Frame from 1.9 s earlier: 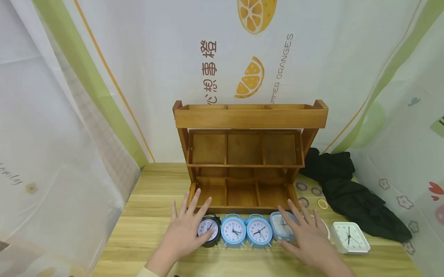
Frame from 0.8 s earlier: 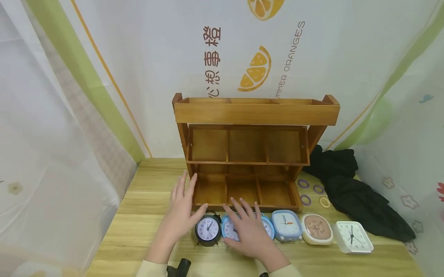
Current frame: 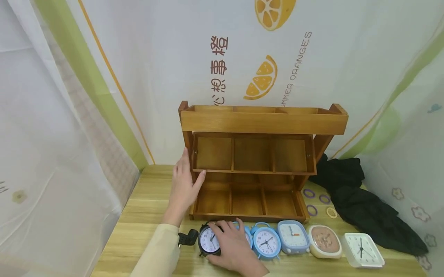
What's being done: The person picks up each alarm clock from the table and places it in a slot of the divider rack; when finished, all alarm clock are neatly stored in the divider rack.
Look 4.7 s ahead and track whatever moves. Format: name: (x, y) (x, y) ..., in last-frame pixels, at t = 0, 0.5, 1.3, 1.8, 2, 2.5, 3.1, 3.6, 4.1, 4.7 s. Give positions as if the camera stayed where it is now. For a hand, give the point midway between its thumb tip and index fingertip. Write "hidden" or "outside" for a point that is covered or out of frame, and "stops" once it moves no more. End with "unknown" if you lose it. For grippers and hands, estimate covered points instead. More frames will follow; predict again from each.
black round alarm clock: (210, 240) (210, 236) (211, 197) (213, 200) stops
right hand: (206, 241) (207, 237) (209, 198) (210, 201) (210, 202) (210, 203) (225, 223) (231, 238) (232, 243) (232, 243)

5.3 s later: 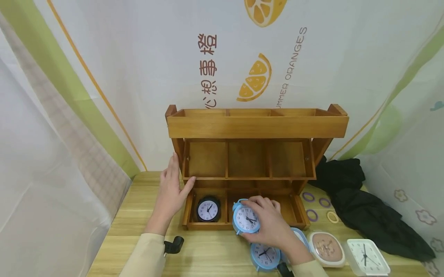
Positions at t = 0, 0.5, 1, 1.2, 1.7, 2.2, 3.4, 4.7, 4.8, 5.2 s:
blue twin-bell alarm clock: (246, 219) (244, 206) (244, 207) stops
blue twin-bell alarm clock: (265, 252) (265, 252) (265, 252) (265, 252) (265, 252) (265, 252) (266, 251) (280, 214) (280, 211) (281, 206)
right hand: (241, 220) (239, 207) (239, 209) (239, 210) (241, 211) (251, 216) (260, 255) (277, 216) (278, 212) (278, 207)

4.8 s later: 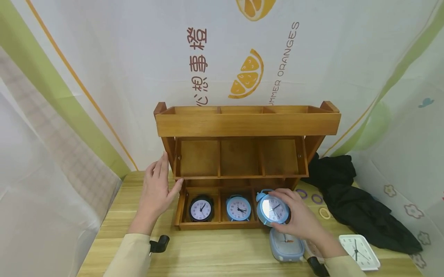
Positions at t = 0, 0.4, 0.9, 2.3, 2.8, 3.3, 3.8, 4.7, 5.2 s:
light blue rounded-square alarm clock: (287, 244) (287, 244) (287, 244) (286, 245) (286, 250) (283, 250) (267, 215) (217, 168) (199, 157)
right hand: (271, 211) (271, 205) (272, 206) (279, 246) (277, 251) (273, 251) (257, 217) (210, 169) (191, 158)

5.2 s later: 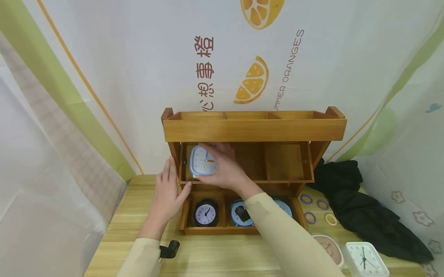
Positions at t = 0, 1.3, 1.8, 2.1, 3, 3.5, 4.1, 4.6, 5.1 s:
cream alarm clock with pink-brown face: (327, 252) (327, 252) (327, 252) (323, 254) (323, 253) (314, 222) (262, 176) (246, 165) (245, 166)
right hand: (197, 162) (228, 202) (289, 241) (310, 255) (319, 256) (308, 228) (260, 181) (243, 169) (243, 169)

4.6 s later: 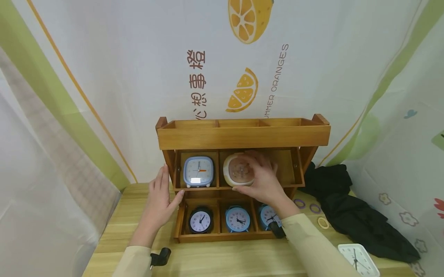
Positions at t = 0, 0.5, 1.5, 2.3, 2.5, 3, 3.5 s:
white square alarm clock: (358, 261) (358, 261) (358, 261) (355, 261) (354, 261) (346, 232) hidden
right hand: (236, 174) (236, 174) (270, 204) (351, 259) (351, 259) (342, 232) unknown

